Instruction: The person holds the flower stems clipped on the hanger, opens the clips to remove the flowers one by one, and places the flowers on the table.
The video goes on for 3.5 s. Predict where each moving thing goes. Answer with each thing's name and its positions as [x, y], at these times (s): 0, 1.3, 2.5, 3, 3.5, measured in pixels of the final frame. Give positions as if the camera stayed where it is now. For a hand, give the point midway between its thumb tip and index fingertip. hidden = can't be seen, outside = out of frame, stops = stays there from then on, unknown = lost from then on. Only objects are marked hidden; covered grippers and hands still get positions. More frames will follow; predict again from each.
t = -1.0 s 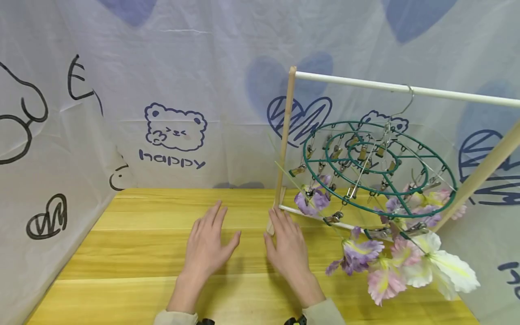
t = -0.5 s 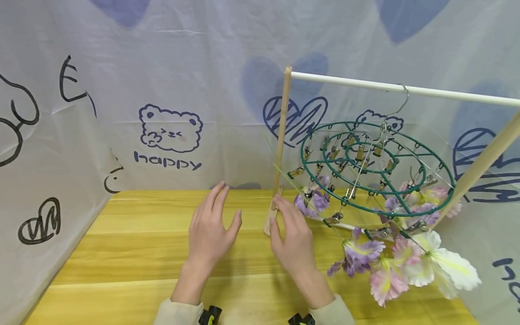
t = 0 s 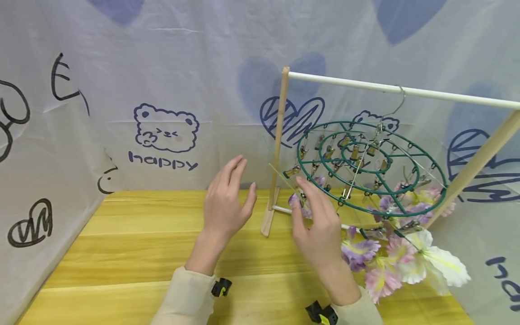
wooden rack with white rails: [395, 89] [395, 89] [386, 88] [365, 87] [338, 85]
round green clip hanger: [370, 166] [370, 166] [363, 165] [349, 165] [325, 162]
white artificial flower: [428, 259] [428, 259] [414, 256] [399, 257] [379, 253]
pink artificial flower: [427, 199] [427, 199] [420, 195] [404, 190] [380, 185]
left hand: [249, 171] [281, 138] [273, 136] [257, 138] [235, 139]
right hand: [293, 188] [464, 158] [460, 163] [436, 157] [409, 150]

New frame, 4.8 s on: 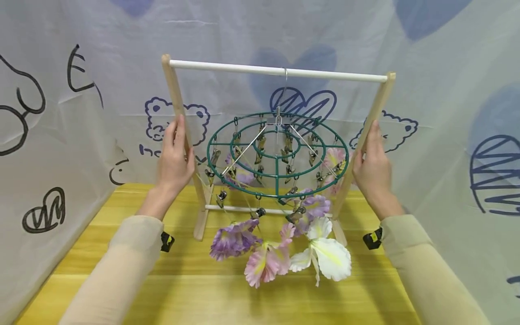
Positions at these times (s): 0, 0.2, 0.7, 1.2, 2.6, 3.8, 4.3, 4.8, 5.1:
wooden rack with white rails: [280, 71] [273, 71] [266, 69] [273, 68] stops
white artificial flower: [322, 248] [317, 249] [306, 246] [318, 241] [314, 259] stops
pink artificial flower: [334, 166] [330, 163] [324, 154] [330, 158] stops
metal clip: [296, 214] [291, 214] [283, 211] [293, 211] stops
left hand: [188, 134] [182, 133] [177, 133] [182, 133] [179, 142] [219, 187] [251, 203] [279, 217] [289, 215]
right hand: [359, 137] [353, 135] [345, 131] [350, 133] [354, 147] [340, 189] [324, 204] [310, 214] [306, 219]

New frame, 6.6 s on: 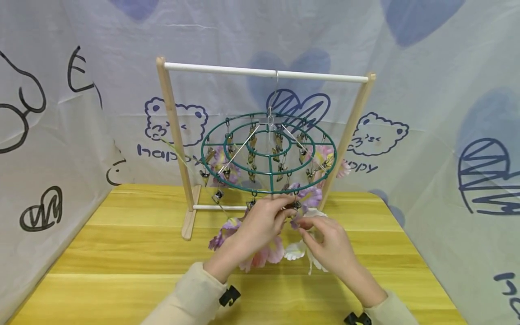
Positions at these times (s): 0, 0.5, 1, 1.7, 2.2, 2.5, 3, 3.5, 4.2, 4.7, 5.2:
white artificial flower: [306, 246] [305, 246] [303, 247] [302, 251] [303, 253] [305, 254] [311, 255] [316, 257] [330, 263] [347, 269] [365, 272]
right hand: [295, 224] [295, 224] [294, 225] [293, 227] [295, 229] [297, 230] [302, 233] [307, 237] [321, 245] [336, 251] [353, 256]

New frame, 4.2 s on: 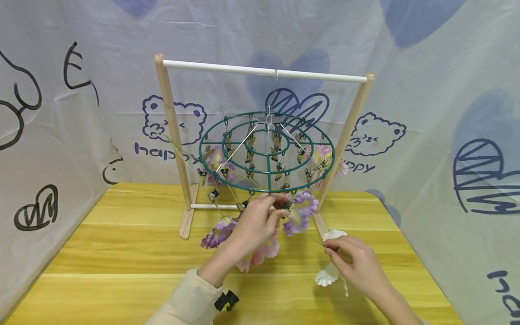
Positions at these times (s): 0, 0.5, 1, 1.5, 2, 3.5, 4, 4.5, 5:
white artificial flower: [331, 262] [347, 267] [364, 270] [374, 271] [380, 272] [380, 281] [383, 289] [373, 298] [354, 294]
right hand: [320, 244] [334, 250] [350, 255] [364, 255] [367, 253] [369, 261] [370, 263] [355, 267] [339, 265]

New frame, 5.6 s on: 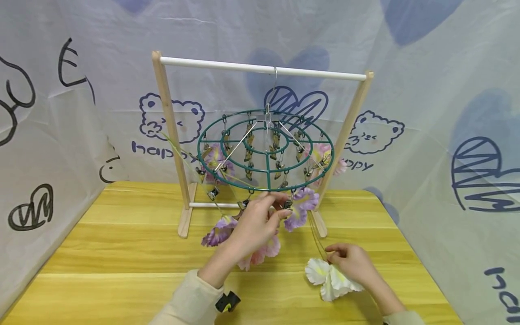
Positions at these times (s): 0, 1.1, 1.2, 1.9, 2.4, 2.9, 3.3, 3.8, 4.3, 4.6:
round green clip hanger: [266, 149] [266, 149] [266, 149] [266, 149] [266, 149] [266, 149] [258, 148] [249, 147] stops
pink artificial flower: [322, 157] [322, 157] [322, 157] [322, 157] [322, 157] [322, 157] [322, 157] [311, 213] [305, 224] [301, 239]
left hand: [288, 203] [290, 204] [291, 204] [292, 203] [298, 208] [307, 201] [294, 201] [272, 197] [252, 192] [236, 189]
right hand: [323, 249] [319, 248] [320, 246] [337, 217] [342, 196] [333, 176] [322, 168] [306, 176] [300, 204] [294, 215]

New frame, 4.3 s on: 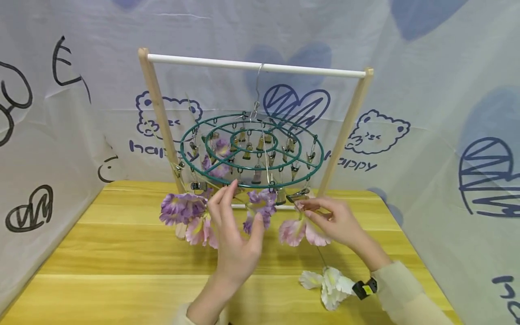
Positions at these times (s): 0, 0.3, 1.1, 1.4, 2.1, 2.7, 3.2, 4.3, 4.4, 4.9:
pink artificial flower: [303, 229] [299, 246] [281, 257] [283, 255] [290, 255] [289, 255] [289, 254] [290, 255] [289, 255] [292, 259]
metal clip: [298, 195] [298, 195] [298, 195] [298, 195] [298, 195] [291, 209] stops
left hand: [248, 196] [232, 193] [216, 194] [246, 210] [284, 208] [289, 205] [293, 205] [291, 204] stops
right hand: [299, 207] [293, 218] [279, 233] [282, 232] [288, 230] [289, 231] [289, 230] [288, 230] stops

